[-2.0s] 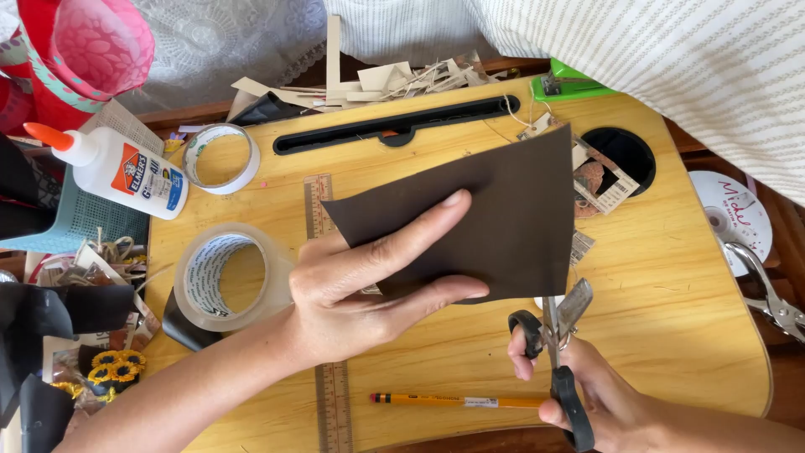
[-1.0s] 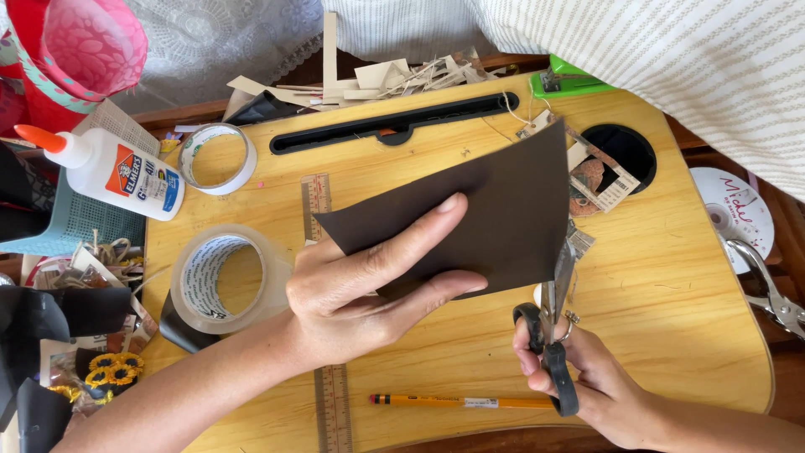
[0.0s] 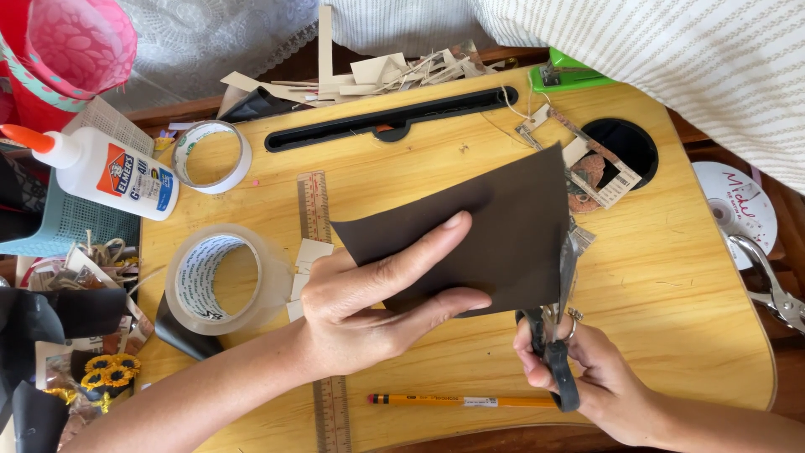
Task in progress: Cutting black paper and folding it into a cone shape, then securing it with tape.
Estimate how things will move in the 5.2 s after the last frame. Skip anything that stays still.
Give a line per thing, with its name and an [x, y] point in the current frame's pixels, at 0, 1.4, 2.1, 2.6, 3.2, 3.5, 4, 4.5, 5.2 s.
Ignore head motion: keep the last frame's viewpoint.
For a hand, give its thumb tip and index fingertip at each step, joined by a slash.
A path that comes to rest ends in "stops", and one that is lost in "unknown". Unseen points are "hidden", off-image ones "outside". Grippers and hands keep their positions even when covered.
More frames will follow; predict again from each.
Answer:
black paper sheet: [472, 239] [430, 274] [446, 283] [445, 284] [379, 270] [395, 305] [432, 324] [443, 330] [447, 319]
black-handled scissors: [557, 321] [520, 311] [530, 310] [527, 300] [588, 179] [612, 202] [599, 208] stops
thin black paper strip: hidden hidden hidden hidden [533, 142] [515, 137] stops
left hand: [485, 298]/[450, 226] [445, 321]/[417, 255] [457, 333]/[438, 263] [455, 331]/[435, 261] [378, 303]/[344, 208] [386, 327]/[374, 290] [438, 364]/[442, 344] [410, 359]/[409, 352] [430, 345]/[434, 307]
right hand: [529, 368]/[528, 362] [494, 363]/[496, 356] [502, 361]/[496, 347] [495, 348]/[500, 343] [591, 225]/[572, 209] [638, 234]/[651, 206] [574, 353]/[546, 327] [481, 388]/[468, 350] [502, 366]/[466, 344]

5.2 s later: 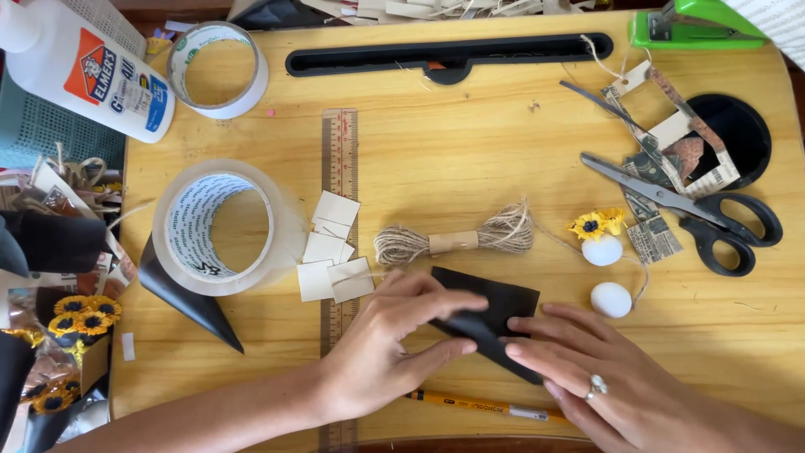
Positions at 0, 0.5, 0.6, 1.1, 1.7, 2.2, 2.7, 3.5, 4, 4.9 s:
left hand: [473, 349]/[483, 306] [471, 342]/[492, 298] [475, 336]/[486, 303] [443, 382]/[450, 354] [441, 383]/[477, 354] [447, 385]/[490, 352] [446, 403]/[490, 368] [444, 396]/[493, 378] [441, 402]/[493, 377] [442, 393]/[493, 377]
right hand: [548, 380]/[514, 353] [525, 414]/[507, 386] [523, 399]/[498, 383] [552, 378]/[505, 336] [539, 388]/[501, 359] [550, 384]/[515, 362] [564, 381]/[511, 356] [585, 355]/[543, 309] [503, 313]/[490, 305] [483, 310]/[482, 292]

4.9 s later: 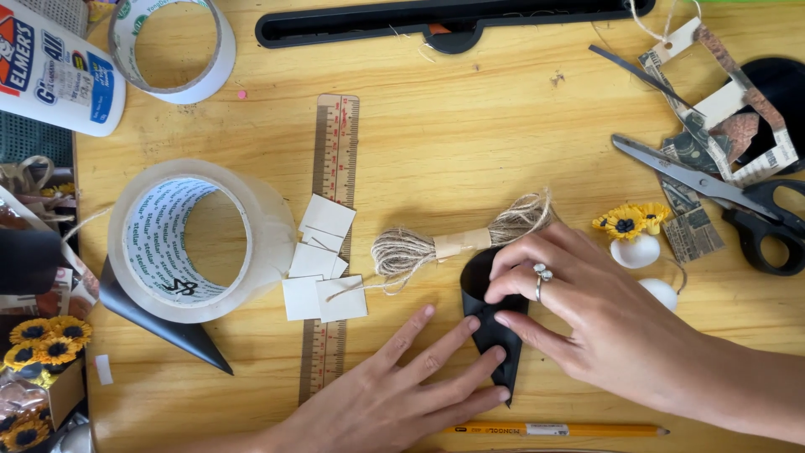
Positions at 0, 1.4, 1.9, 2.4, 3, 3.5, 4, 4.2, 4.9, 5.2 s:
black paper sheet: [496, 320] [567, 276] [570, 285] [571, 330] [567, 287] [568, 293] [577, 268] [586, 273] [588, 242] [591, 252]
left hand: [450, 408]/[506, 392] [488, 346]/[496, 290] [489, 337]/[489, 296] [525, 377]/[563, 336] [540, 334]/[551, 336] [544, 326]/[552, 338] [506, 324]/[526, 298] [506, 321]/[521, 311] [501, 321]/[527, 326] [507, 326]/[539, 336]
right hand: [496, 324]/[495, 304] [602, 324]/[591, 261] [613, 319]/[615, 284] [626, 353]/[597, 343] [626, 349]/[632, 330] [597, 320]/[604, 265] [618, 317]/[616, 241] [634, 331]/[617, 310] [612, 266]/[642, 232] [617, 254]/[649, 231]

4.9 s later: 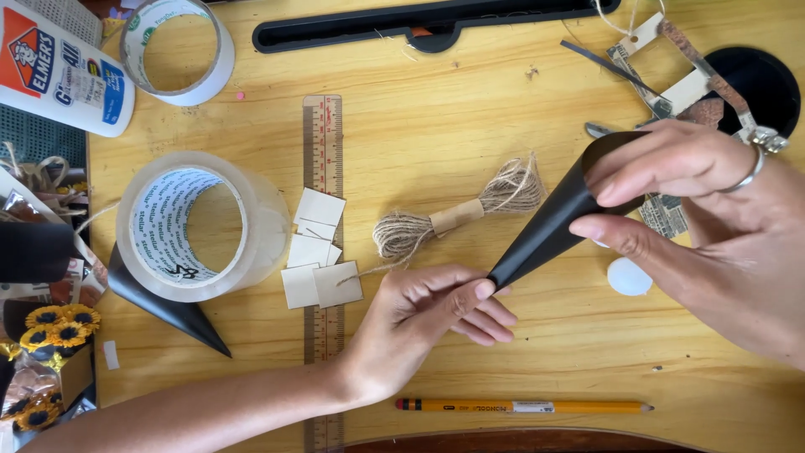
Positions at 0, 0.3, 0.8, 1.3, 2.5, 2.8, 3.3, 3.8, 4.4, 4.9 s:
black paper sheet: [560, 214] [562, 221] [568, 240] [538, 266] [562, 229] [563, 232] [560, 230] [563, 227] [560, 239] [496, 314]
left hand: [482, 291]/[509, 300] [487, 294]/[520, 307] [528, 338]/[546, 348] [580, 369]/[551, 351] [553, 302]/[575, 281] [513, 285]/[554, 265] [508, 298]/[534, 291] [517, 324]/[528, 305] [510, 307]/[529, 298] [467, 322]/[490, 315]
right hand: [583, 235]/[605, 199] [586, 222]/[611, 196] [591, 272]/[605, 247] [564, 321]/[533, 343] [557, 258]/[572, 249] [575, 245]/[578, 249] [577, 231]/[580, 232] [590, 255]/[575, 239] [581, 251]/[571, 237] [522, 340]/[520, 321]

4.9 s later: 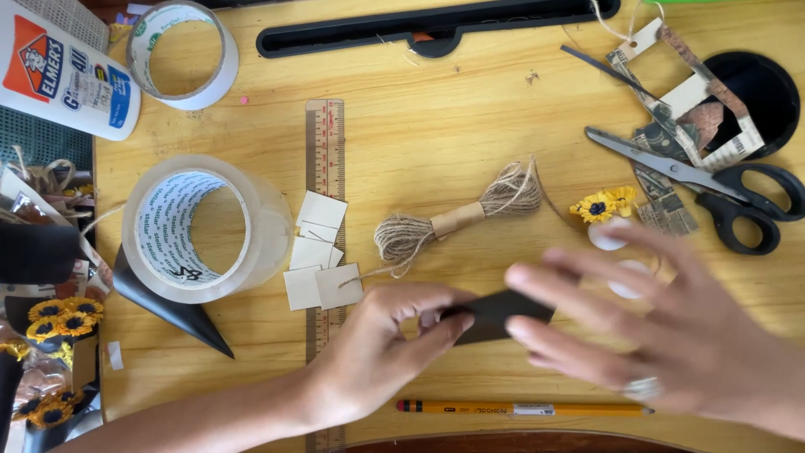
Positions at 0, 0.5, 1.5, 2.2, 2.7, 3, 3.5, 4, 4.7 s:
black paper sheet: [497, 315] [513, 334] [505, 338] [498, 347] [490, 349] [490, 351] [489, 349] [495, 350] [504, 343]
left hand: [469, 322]/[491, 315] [447, 333]/[455, 320] [427, 347]/[463, 310] [428, 353]/[460, 311] [428, 354]/[459, 316] [440, 359]/[481, 324] [445, 333]/[467, 311] [440, 333]/[435, 329] [465, 293]/[482, 283]
right hand: [523, 340]/[521, 321] [550, 321]/[538, 292] [585, 352]/[526, 318] [584, 405]/[528, 355] [573, 389]/[525, 360] [575, 407]/[515, 360] [561, 420]/[506, 363] [557, 417]/[511, 373] [550, 407]/[515, 371]

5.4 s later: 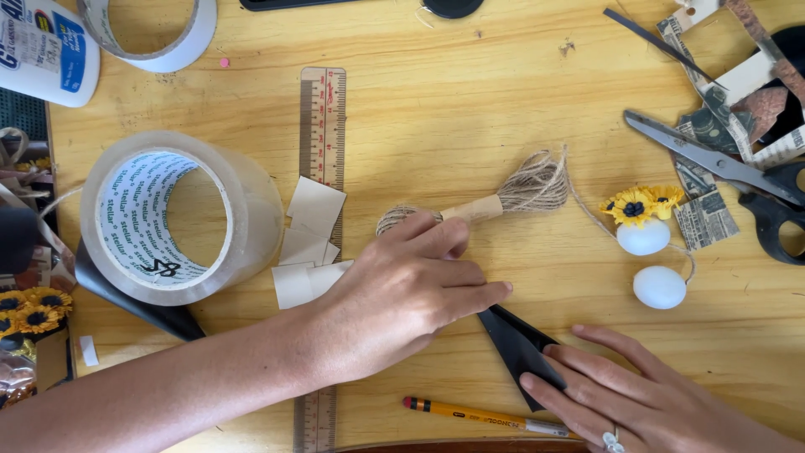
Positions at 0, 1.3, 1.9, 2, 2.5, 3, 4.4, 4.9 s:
black paper sheet: [518, 352] [522, 350] [519, 350] [519, 350] [524, 354] [565, 333] [697, 299] [682, 268]
left hand: [462, 286]/[506, 287] [473, 289]/[479, 310] [448, 290]/[474, 304] [465, 287]/[470, 315] [518, 305]/[481, 316] [522, 328]/[511, 326] [683, 451]/[702, 418] [671, 356]/[631, 384]
right hand: [577, 423]/[531, 383] [575, 411]/[528, 380] [573, 413]/[526, 381] [571, 411]/[526, 379] [567, 417]/[524, 380] [597, 412]/[573, 373] [648, 331]/[651, 311] [672, 340]/[697, 241]

